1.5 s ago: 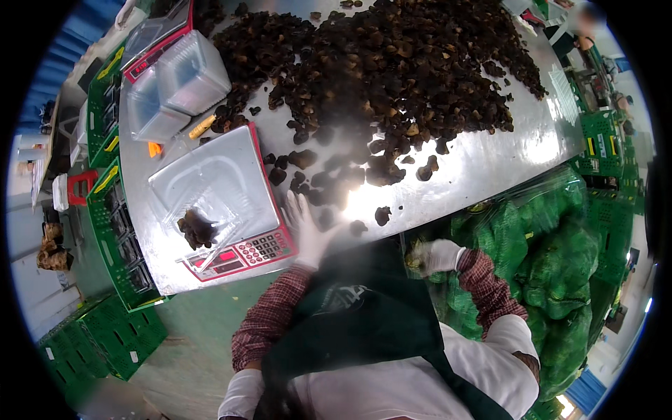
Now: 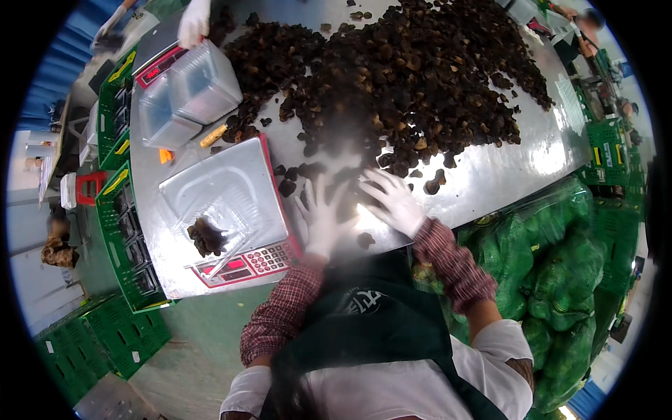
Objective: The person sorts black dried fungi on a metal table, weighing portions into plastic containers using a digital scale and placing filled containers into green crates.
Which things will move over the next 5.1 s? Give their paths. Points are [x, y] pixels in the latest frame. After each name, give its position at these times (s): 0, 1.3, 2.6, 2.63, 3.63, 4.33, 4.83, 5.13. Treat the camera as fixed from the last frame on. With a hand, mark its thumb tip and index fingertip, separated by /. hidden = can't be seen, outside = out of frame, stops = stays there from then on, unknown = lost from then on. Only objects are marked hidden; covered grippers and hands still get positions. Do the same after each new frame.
handful of black dried fungi: [334, 183] [317, 176] [222, 223] stops
black dried fungus piece: hidden hidden hidden hidden hidden hidden [242, 191] [263, 204]
left hand: [356, 216]/[343, 184] [320, 178]/[300, 165] [192, 258]/[158, 245] [194, 256]/[157, 244] [206, 269]/[168, 246] [227, 246]/[183, 223] [221, 249]/[182, 226] [200, 258]/[171, 236]
right hand: [371, 204]/[362, 183] [320, 179]/[297, 158] [305, 153]/[302, 145] [298, 149]/[295, 141] [227, 167]/[214, 155] [207, 191]/[196, 191] [241, 197]/[244, 194] [275, 203]/[273, 197]

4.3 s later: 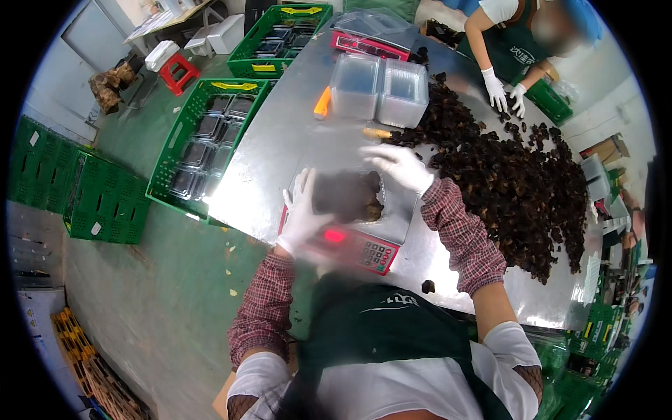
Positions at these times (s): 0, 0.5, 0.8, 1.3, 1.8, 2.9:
black dried fungus piece: hidden [386, 188] [406, 209] hidden hidden hidden
left hand: [331, 216]/[312, 169] [327, 215]/[312, 170] [306, 207]/[295, 169] [300, 194]/[297, 160] [325, 215]/[313, 162] [291, 201]/[286, 180]
right hand: [373, 166]/[361, 158] [382, 191]/[383, 191] [416, 215]/[417, 210] [423, 367]/[427, 363] [369, 202]/[370, 177] [442, 207]/[447, 209]

